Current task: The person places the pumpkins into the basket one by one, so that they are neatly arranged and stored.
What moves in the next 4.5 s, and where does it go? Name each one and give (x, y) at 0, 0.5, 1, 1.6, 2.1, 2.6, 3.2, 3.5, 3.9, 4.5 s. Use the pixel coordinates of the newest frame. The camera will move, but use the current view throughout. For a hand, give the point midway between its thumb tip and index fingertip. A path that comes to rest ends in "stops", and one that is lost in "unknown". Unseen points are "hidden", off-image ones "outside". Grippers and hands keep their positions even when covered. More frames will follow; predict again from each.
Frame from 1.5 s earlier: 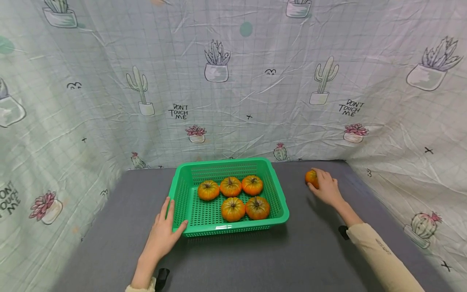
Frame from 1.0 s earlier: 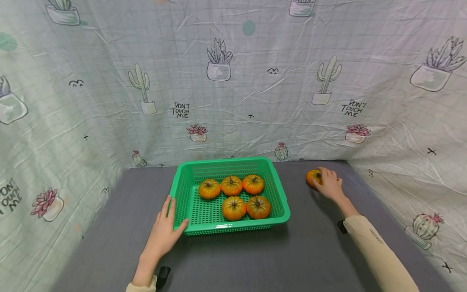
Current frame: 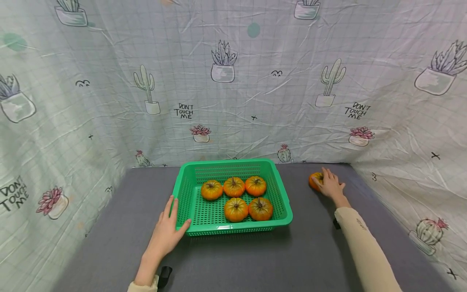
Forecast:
small orange pumpkin: (317, 181) (318, 181) (317, 180) (317, 181) (316, 181) (317, 181) (313, 182) (310, 182) (304, 186) (297, 189)
right hand: (317, 173) (317, 175) (316, 177) (316, 178) (314, 177) (313, 178) (308, 182) (306, 181) (299, 185) (292, 188)

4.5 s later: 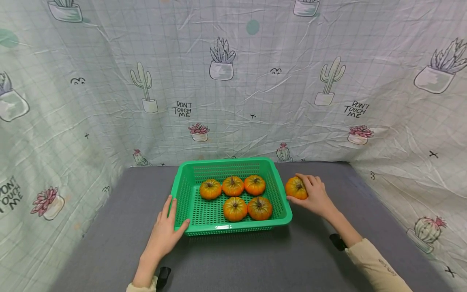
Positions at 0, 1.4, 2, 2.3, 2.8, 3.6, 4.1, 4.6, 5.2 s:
small orange pumpkin: (297, 188) (255, 200) (235, 200) (228, 200) (217, 204) (211, 206) (210, 208) (209, 212) (209, 212)
right hand: (292, 187) (249, 199) (229, 199) (222, 198) (210, 202) (205, 205) (204, 205) (205, 208) (209, 206)

